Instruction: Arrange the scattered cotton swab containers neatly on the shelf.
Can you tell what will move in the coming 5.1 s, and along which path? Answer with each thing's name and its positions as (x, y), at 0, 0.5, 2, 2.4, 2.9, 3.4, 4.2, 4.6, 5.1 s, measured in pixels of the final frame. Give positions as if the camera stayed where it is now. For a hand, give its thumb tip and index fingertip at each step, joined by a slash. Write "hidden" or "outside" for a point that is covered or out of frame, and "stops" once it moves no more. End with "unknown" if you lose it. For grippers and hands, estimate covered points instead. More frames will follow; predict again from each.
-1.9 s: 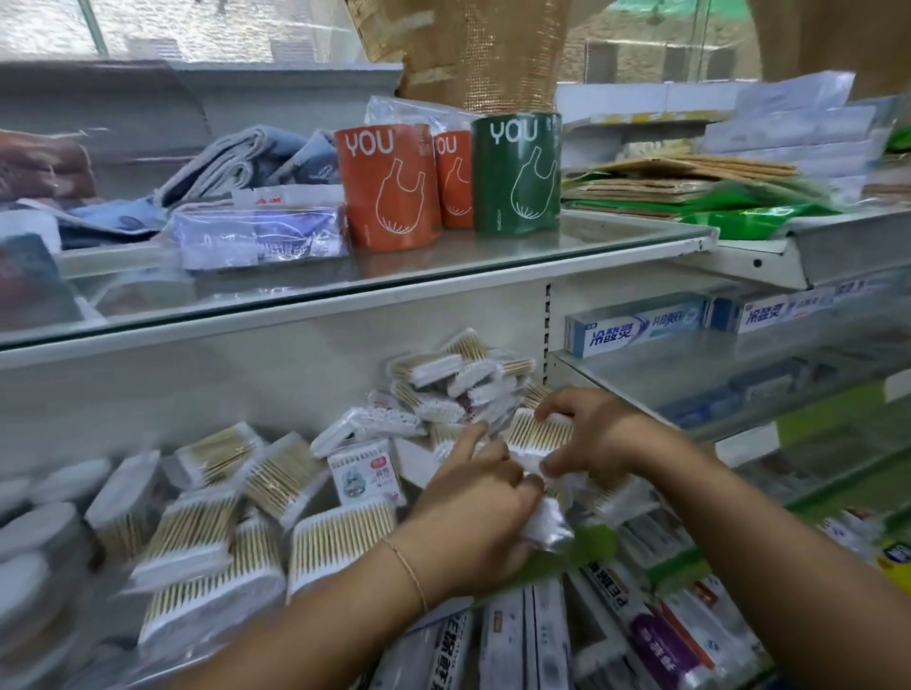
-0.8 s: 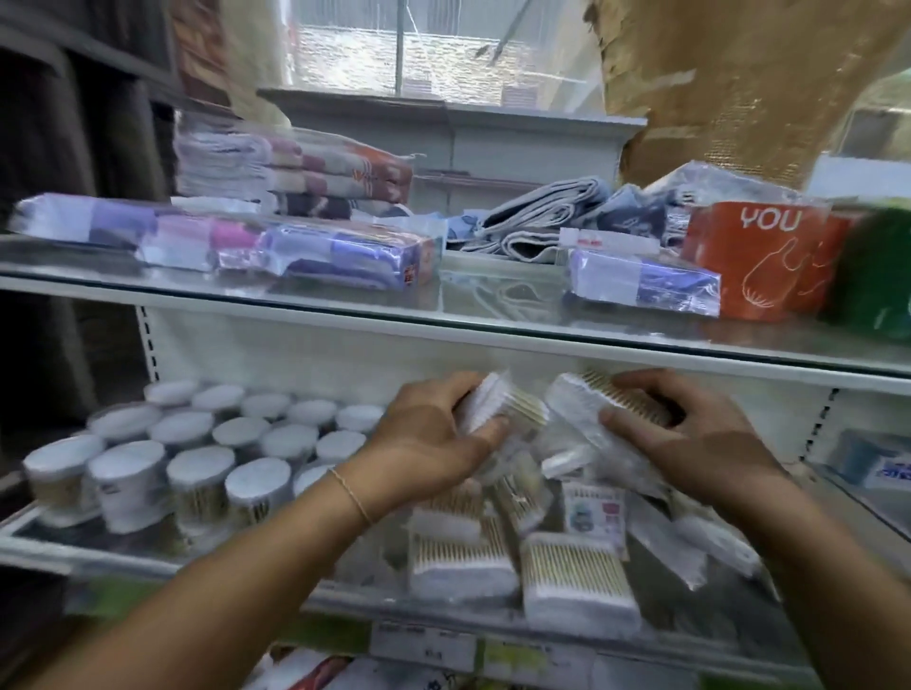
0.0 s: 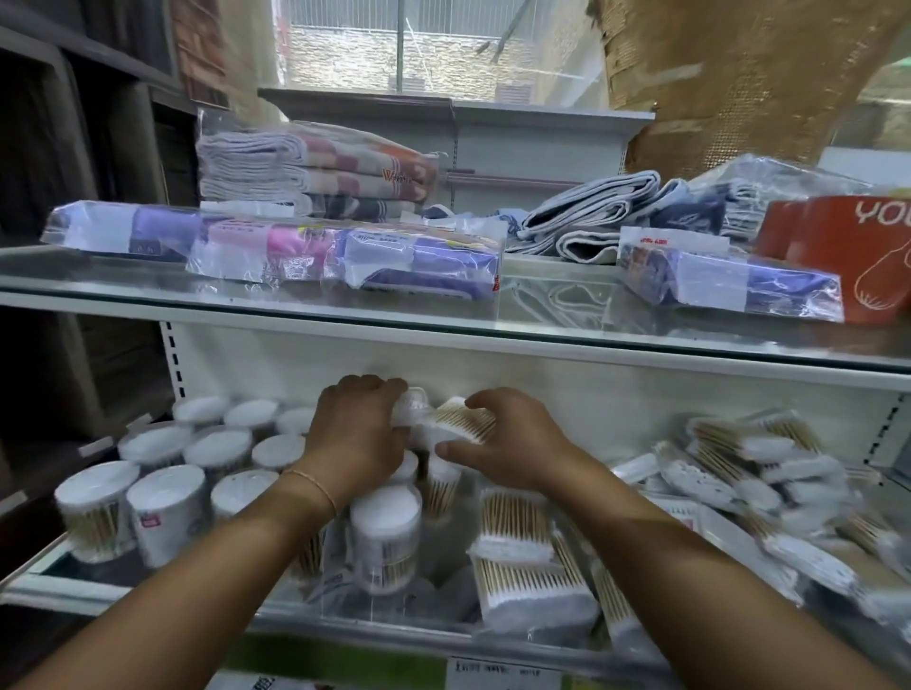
flat clear pack of cotton swabs: (408, 408) (371, 420) stops
oval clear pack of cotton swabs: (458, 424) (470, 441) stops
small bag of cotton swabs: hidden hidden (552, 420) (595, 411) (615, 453) (592, 465) (653, 451) (686, 458) (728, 431)
small bag of cotton swabs: hidden (593, 510) (593, 510) (593, 510) (593, 510) (601, 494) (612, 468) (616, 463) (657, 430)
left hand: (406, 434)/(405, 396) (534, 508)/(510, 490) (568, 534)/(536, 502) (591, 544)/(549, 531) (640, 547)/(588, 504) (606, 536)/(572, 462) (609, 527)/(609, 469) (612, 517)/(607, 458) (659, 476)/(640, 417)
right hand: (439, 447)/(467, 401) (488, 473)/(510, 419) (527, 453)/(554, 395) (576, 442)/(600, 384) (614, 467)/(610, 411) (593, 499)/(592, 422) (622, 489)/(637, 424) (644, 489)/(671, 429) (685, 465)/(726, 396)

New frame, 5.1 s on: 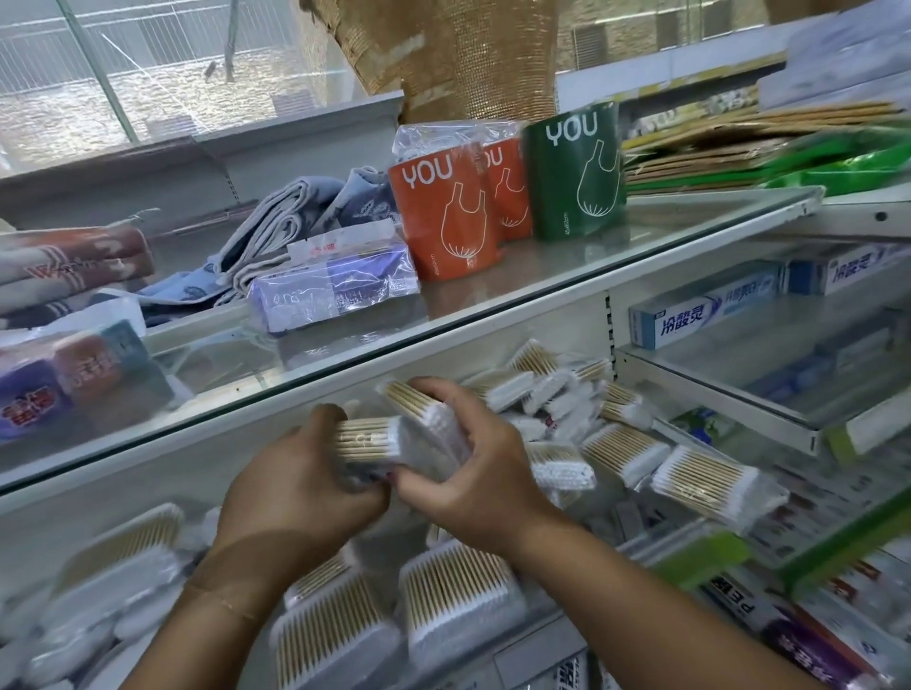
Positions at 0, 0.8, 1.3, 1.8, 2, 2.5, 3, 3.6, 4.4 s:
small bag of cotton swabs: (424, 413) (713, 381) (691, 426) (698, 427) (696, 420) (687, 411) hidden hidden hidden
small bag of cotton swabs: (370, 441) (683, 407) (672, 462) (676, 455) (678, 457) hidden hidden hidden hidden
labelled pack of cotton swabs: hidden (612, 349) (624, 405) (621, 401) (622, 398) (625, 409) (552, 374) (361, 434) (150, 527)
left hand: (388, 483)/(355, 434) (677, 431)/(656, 347) (667, 539)/(655, 433) (670, 519)/(648, 449) (661, 497)/(645, 436) (636, 412)/(631, 387) (558, 367)/(553, 360) (369, 428)/(364, 414) (127, 517)/(117, 503)
right hand: (397, 464)/(411, 380) (683, 436)/(705, 345) (661, 493)/(671, 376) (682, 483)/(667, 395) (700, 451)/(691, 398) (697, 421)/(686, 408) (661, 450)/(655, 435) (414, 443)/(402, 387) (246, 552)/(263, 501)

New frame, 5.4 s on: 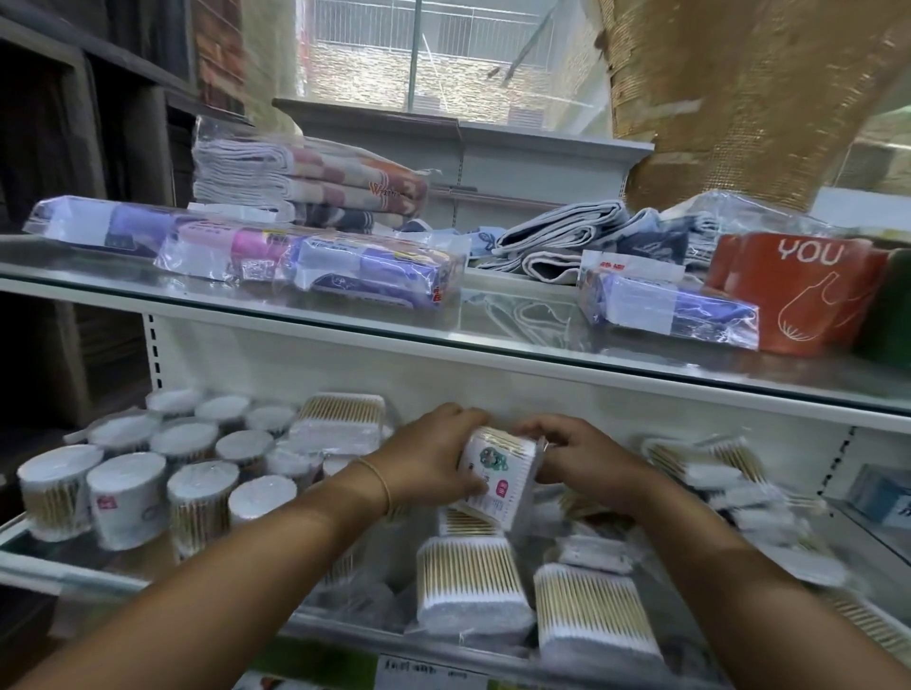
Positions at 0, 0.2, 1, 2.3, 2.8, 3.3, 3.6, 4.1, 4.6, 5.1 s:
oval clear pack of cotton swabs: hidden hidden hidden (452, 432) (463, 471) (460, 484) (464, 483) (459, 478) (446, 475) (439, 478)
labelled pack of cotton swabs: (498, 477) (500, 474) (489, 470) (526, 441) (524, 430) (488, 428) (475, 431) (466, 432) (459, 432) (458, 431)
flat clear pack of cotton swabs: (470, 524) (470, 524) (470, 524) (470, 524) (470, 524) (470, 524) (470, 524) (470, 524) (467, 522) (517, 485)
left hand: (489, 480)/(499, 420) (486, 477)/(497, 417) (476, 469)/(508, 368) (446, 447)/(459, 409) (437, 468)/(481, 427) (445, 490)/(490, 393) (458, 502)/(493, 394) (455, 493)/(470, 427) (451, 489)/(463, 424) (452, 487)/(462, 430)
right hand: (531, 460)/(509, 439) (524, 414)/(505, 439) (483, 476)/(482, 432) (529, 457)/(540, 400) (519, 452)/(533, 391) (467, 442)/(475, 415) (476, 429)/(475, 411) (495, 487)/(497, 477) (457, 515)/(479, 482) (523, 469)/(535, 437)

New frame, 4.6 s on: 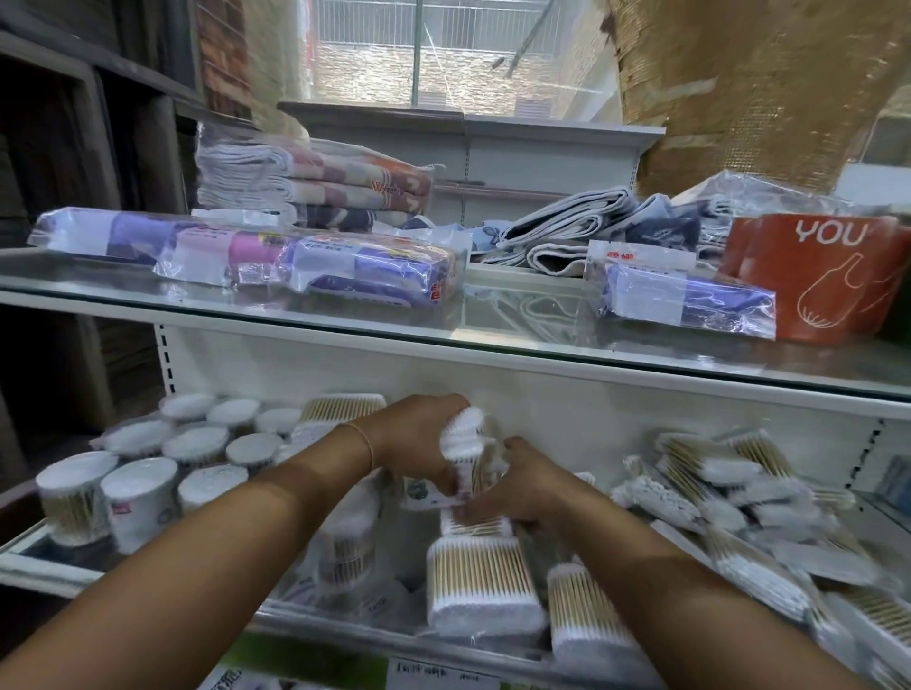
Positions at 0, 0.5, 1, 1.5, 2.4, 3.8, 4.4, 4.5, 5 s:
oval clear pack of cotton swabs: (455, 474) (448, 477) (473, 498) (443, 514) (469, 498) hidden hidden hidden hidden
labelled pack of cotton swabs: (467, 431) (466, 429) (484, 464) (492, 457) (487, 469) hidden hidden hidden hidden
flat clear pack of cotton swabs: (477, 522) (528, 483) (546, 441) (564, 444) (490, 421) (461, 486) (466, 488) (472, 482) (462, 467)
large oval pack of cotton swabs: (484, 586) (484, 586) (484, 586) (484, 586) (484, 586) (504, 603) (494, 605) (489, 609) (445, 581)
left hand: (460, 489)/(471, 422) (461, 487)/(470, 428) (467, 527)/(471, 450) (492, 525)/(499, 451) (471, 530)/(486, 463) (486, 662)/(477, 573) (496, 629)/(487, 559) (486, 612)/(477, 546) (434, 613)/(465, 487)
right hand: (467, 515)/(488, 481) (533, 467)/(545, 434) (567, 459)/(561, 403) (574, 451)/(570, 408) (508, 439)/(495, 404) (482, 500)/(472, 460) (484, 495)/(478, 463) (485, 496)/(476, 464) (481, 495)/(467, 503)

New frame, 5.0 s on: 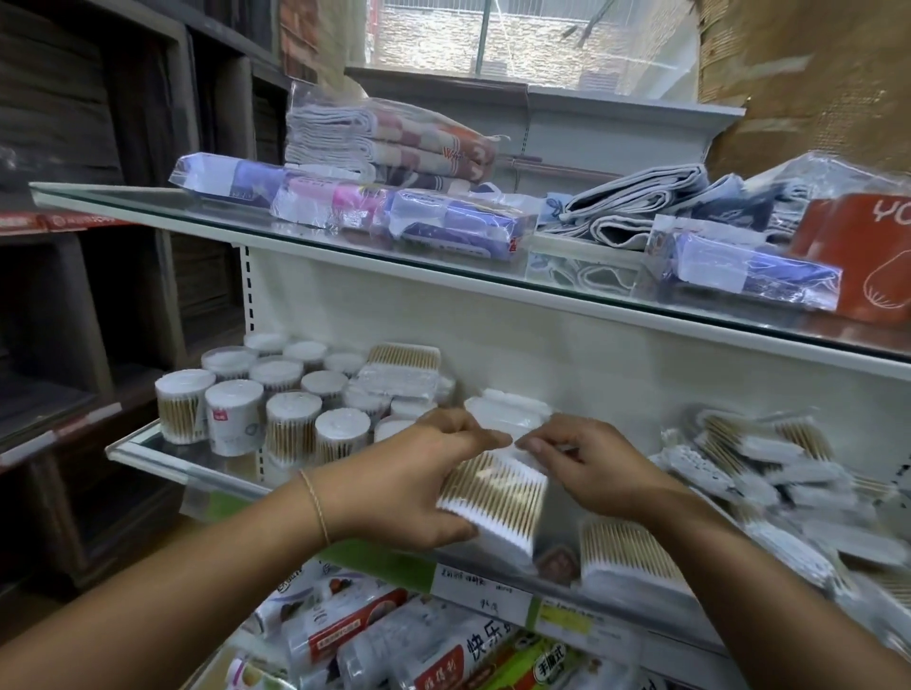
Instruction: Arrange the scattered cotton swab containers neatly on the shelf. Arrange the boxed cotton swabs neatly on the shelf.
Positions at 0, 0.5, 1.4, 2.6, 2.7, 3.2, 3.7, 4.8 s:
flat clear pack of cotton swabs: (508, 418) (490, 489) stops
large oval pack of cotton swabs: (494, 501) (604, 405) (589, 403) (575, 429) (577, 431) (580, 426) (585, 430) hidden
small bag of cotton swabs: hidden hidden hidden hidden hidden (745, 436) (745, 436) (742, 399)
left hand: (484, 523)/(518, 424) (581, 435)/(589, 334) (557, 482)/(544, 417) (561, 429)/(561, 410) (557, 429)/(558, 413) (569, 431)/(560, 406) (561, 428)/(568, 407) (704, 410)/(717, 371)
right hand: (527, 439)/(513, 446) (604, 398)/(603, 367) (595, 406)/(593, 366) (586, 487)/(598, 444) (586, 486)/(597, 443) (595, 456)/(598, 422) (604, 461)/(603, 437) (777, 414)/(769, 403)

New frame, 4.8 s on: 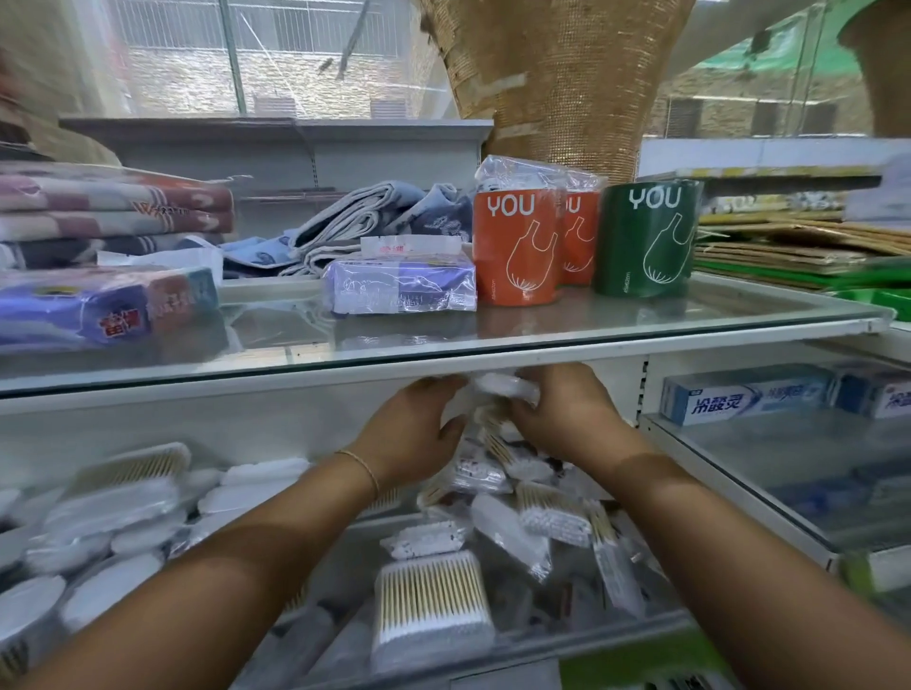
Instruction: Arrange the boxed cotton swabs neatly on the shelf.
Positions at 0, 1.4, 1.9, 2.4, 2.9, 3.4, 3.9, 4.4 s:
large oval pack of cotton swabs: (431, 609) (431, 609) (433, 608) (377, 556) (372, 510) (365, 495) (367, 487) (326, 485)
small bag of cotton swabs: (505, 387) (576, 456) (589, 494) hidden hidden hidden hidden hidden
left hand: (463, 415)/(467, 372) (506, 462)/(500, 445) (486, 620)/(473, 548) (425, 543)/(418, 491) (377, 474)/(371, 468) (341, 503)/(337, 485) (356, 499)/(343, 480) (234, 454)/(238, 448)
right hand: (518, 399)/(516, 388) (585, 474)/(578, 454) (601, 523)/(564, 456) (393, 544)/(394, 512) (367, 513)/(373, 478) (350, 522)/(359, 477) (356, 506)/(360, 472) (298, 478)/(312, 428)

